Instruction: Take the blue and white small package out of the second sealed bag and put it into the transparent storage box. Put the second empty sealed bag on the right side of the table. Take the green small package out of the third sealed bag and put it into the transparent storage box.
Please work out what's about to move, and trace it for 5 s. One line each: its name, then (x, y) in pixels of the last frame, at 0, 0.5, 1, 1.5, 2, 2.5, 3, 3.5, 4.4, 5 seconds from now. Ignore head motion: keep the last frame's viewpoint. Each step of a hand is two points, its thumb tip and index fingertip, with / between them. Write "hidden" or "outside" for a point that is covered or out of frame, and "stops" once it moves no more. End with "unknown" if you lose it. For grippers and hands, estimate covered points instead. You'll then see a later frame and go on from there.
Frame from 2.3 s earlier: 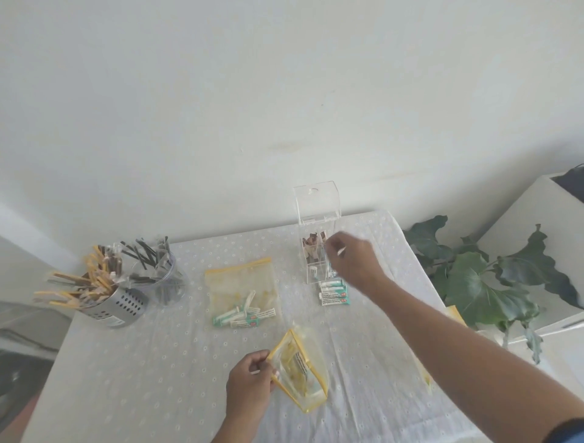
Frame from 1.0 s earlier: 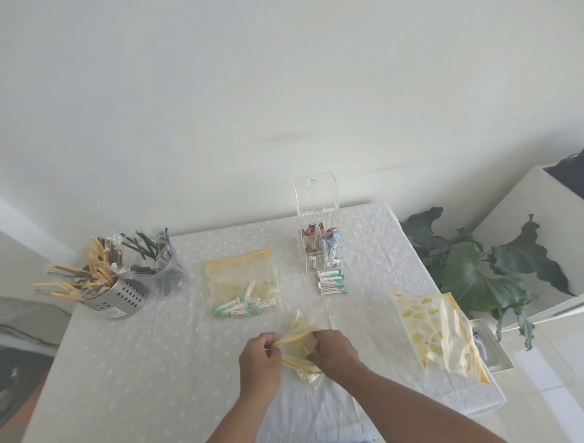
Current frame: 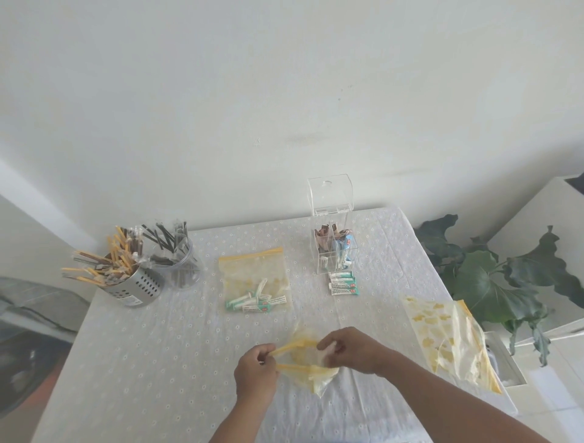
clear zip bag with yellow seal: (307, 360) (313, 367) (309, 376) (305, 378) (334, 353) (389, 347) (407, 351) (392, 319) stops
blue and white small packet: hidden (352, 271) (341, 240) (338, 240) (338, 240) (338, 240) (338, 240) (338, 240) (337, 243) (338, 248)
left hand: (264, 356)/(274, 345) (287, 362)/(287, 343) (280, 370)/(284, 346) (282, 355)/(284, 341) (320, 349)/(307, 334) (374, 318)/(358, 299) (371, 347)/(365, 309) (292, 344)/(299, 342) (232, 377)/(239, 373) (231, 350)/(236, 351)
right hand: (325, 363)/(322, 354) (358, 258)/(363, 265) (345, 228)/(349, 236) (326, 364)/(310, 334) (357, 359)/(362, 362) (416, 373)/(412, 375) (428, 389)/(442, 395) (359, 373)/(360, 385) (342, 233)/(335, 237) (348, 236)/(342, 239)

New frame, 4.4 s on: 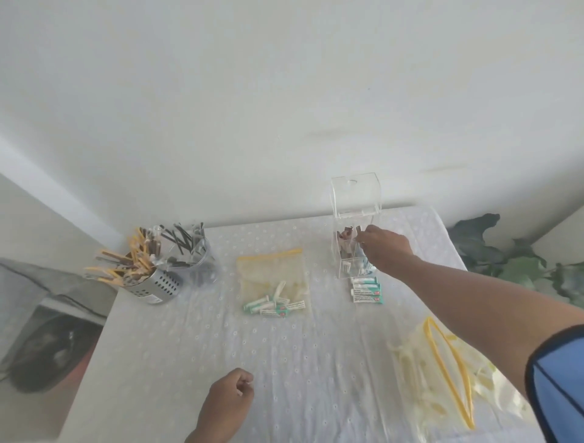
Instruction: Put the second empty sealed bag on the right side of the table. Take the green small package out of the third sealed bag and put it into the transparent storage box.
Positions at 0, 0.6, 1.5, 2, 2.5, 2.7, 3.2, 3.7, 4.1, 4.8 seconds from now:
clear zip bag with yellow seal: (274, 283) (274, 283) (267, 284) (254, 269) (285, 305) (286, 311) (288, 307) (287, 322) (277, 328) (287, 332)
left hand: (247, 387)/(255, 383) (247, 358)/(252, 359) (251, 293)/(248, 296) (254, 303)/(253, 311) (271, 341)/(281, 337) (273, 298)/(279, 302) (285, 300)/(289, 294) (260, 322)/(265, 313) (278, 301)/(274, 302) (256, 335)/(262, 323)
right hand: (367, 239)/(359, 242) (374, 244)/(367, 247) (296, 305)/(305, 304) (295, 271)/(303, 261) (285, 301)/(289, 309) (288, 307)/(291, 313) (292, 294)/(290, 310) (311, 306)/(316, 309) (280, 318)/(286, 321) (322, 321)/(332, 322)

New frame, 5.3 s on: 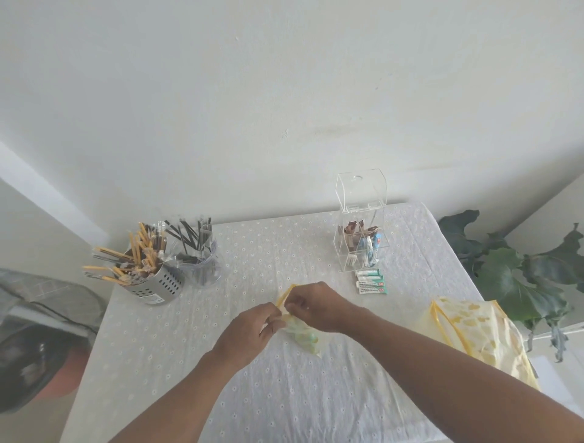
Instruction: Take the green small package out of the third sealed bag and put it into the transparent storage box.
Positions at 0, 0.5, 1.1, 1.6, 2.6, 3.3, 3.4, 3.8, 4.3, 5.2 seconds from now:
clear zip bag with yellow seal: (299, 326) (286, 322) (306, 318) (325, 324) (328, 323) (326, 318) (327, 318) (321, 324) (314, 327) (324, 335)
bunch of green and white packets: hidden hidden (312, 325) (337, 316) (365, 225) (353, 246) (355, 251) stops
green and white small packet: hidden hidden hidden hidden hidden (338, 257) (338, 257) (322, 263) (319, 285) (314, 323)
left hand: (283, 322)/(278, 320) (267, 336)/(268, 336) (275, 335)/(277, 336) (292, 328)/(295, 326) (295, 332)/(297, 329) (298, 325)/(298, 322) (297, 324)/(298, 321) (289, 342)/(290, 338) (283, 347)/(285, 344) (299, 336)/(302, 334)
right hand: (291, 304)/(291, 309) (298, 325)/(299, 316) (320, 326)/(317, 323) (354, 320)/(343, 315) (379, 221)/(373, 225) (366, 233)/(353, 233) (372, 229)/(363, 236) (328, 270)/(317, 261) (335, 296)/(330, 293) (312, 325)/(306, 320)

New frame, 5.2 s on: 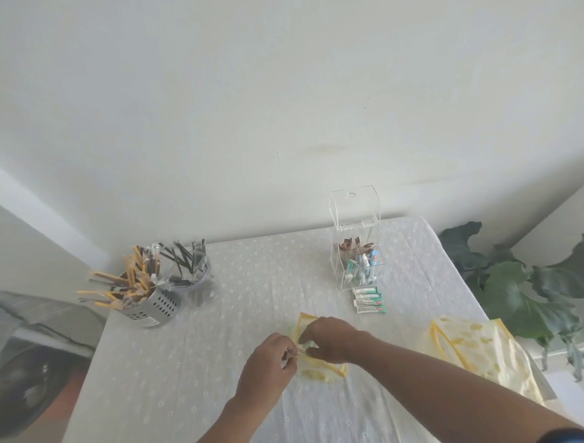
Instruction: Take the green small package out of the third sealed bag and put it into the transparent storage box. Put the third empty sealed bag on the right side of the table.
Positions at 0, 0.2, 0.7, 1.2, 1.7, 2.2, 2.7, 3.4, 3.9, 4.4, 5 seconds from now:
clear zip bag with yellow seal: (318, 360) (311, 349) (319, 347) (321, 345) (315, 356) (321, 347) (324, 345) (309, 353) (318, 337) (322, 339) (293, 355)
green and white small packet: (308, 346) (312, 336) (321, 311) (345, 255) (349, 270) hidden hidden hidden hidden hidden hidden
bunch of green and white packets: hidden hidden hidden hidden (306, 358) (341, 259) (347, 269) (347, 269) (347, 269) hidden hidden
bunch of green and white packets: hidden hidden hidden hidden hidden (310, 352) (310, 352) (339, 303) (361, 267) (348, 256) (347, 270)
left hand: (292, 361)/(295, 358) (290, 367)/(292, 367) (286, 364)/(288, 363) (292, 359)/(294, 357) (288, 376)/(292, 375) (287, 364)/(290, 364) (289, 360)/(291, 360) (290, 372)/(293, 373) (287, 356)/(289, 358) (291, 358)/(293, 359) (273, 351)/(283, 349)
right hand: (307, 348)/(301, 342) (306, 353)/(305, 346) (328, 312)/(327, 312) (344, 251)/(341, 253) (316, 359)/(311, 354) (337, 263)/(342, 266) (324, 287)/(320, 284) (312, 343)/(312, 339) (363, 273)/(362, 286) (346, 252)/(352, 254) (306, 357)/(296, 323)

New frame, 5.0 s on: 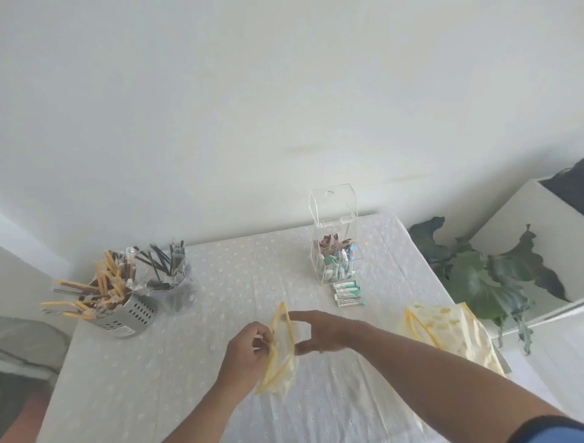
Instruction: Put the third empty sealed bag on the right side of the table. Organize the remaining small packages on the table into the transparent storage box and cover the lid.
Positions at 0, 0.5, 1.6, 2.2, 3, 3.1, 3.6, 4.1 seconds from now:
clear zip bag with yellow seal: (279, 353) (312, 360) (367, 383) (362, 381) stops
row of green and white packets: (348, 293) (348, 293) (348, 293) (348, 293) (347, 290) (347, 287) (331, 255) (330, 257)
left hand: (261, 348)/(272, 345) (304, 333)/(300, 338) (346, 392)/(345, 371) (275, 347)/(272, 347) (270, 359)/(274, 364) (277, 351)/(282, 356) (265, 351)/(270, 357) (276, 348)/(283, 350)
right hand: (294, 352)/(282, 320) (333, 340)/(346, 336) (397, 406)/(412, 422) (366, 318)/(365, 317) (348, 301)/(344, 298) (343, 288)/(343, 285) (335, 255)/(334, 254) (361, 274)/(359, 278)

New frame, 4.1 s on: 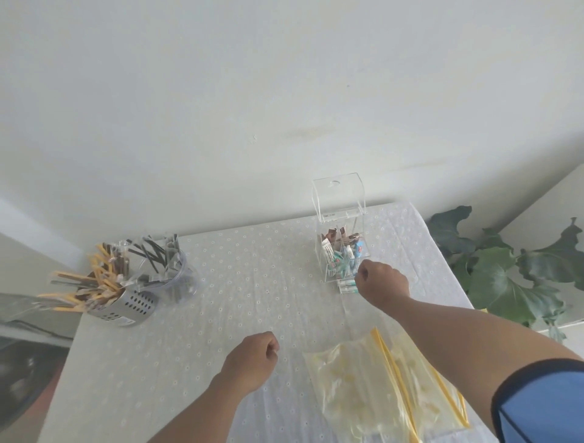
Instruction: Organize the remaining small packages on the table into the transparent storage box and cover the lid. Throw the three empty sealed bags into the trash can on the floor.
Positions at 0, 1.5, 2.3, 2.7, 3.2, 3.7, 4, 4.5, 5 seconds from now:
few green and white packets: (348, 286) (332, 255) (334, 261) (334, 261) (334, 261) hidden hidden hidden hidden
left hand: (269, 349)/(277, 351) (242, 374)/(249, 374) (271, 351)/(277, 354) (255, 373)/(262, 376) (255, 369)/(260, 375) (258, 369)/(262, 375) (257, 370)/(262, 376) (258, 381)/(264, 381) (271, 381)/(276, 383)
right hand: (365, 273)/(362, 276) (336, 258)/(337, 254) (328, 163)/(347, 155) (314, 186)/(333, 183) (320, 202)/(342, 185) (326, 242)/(349, 219) (328, 262)/(352, 232) (332, 268)/(351, 240) (417, 285)/(426, 255)

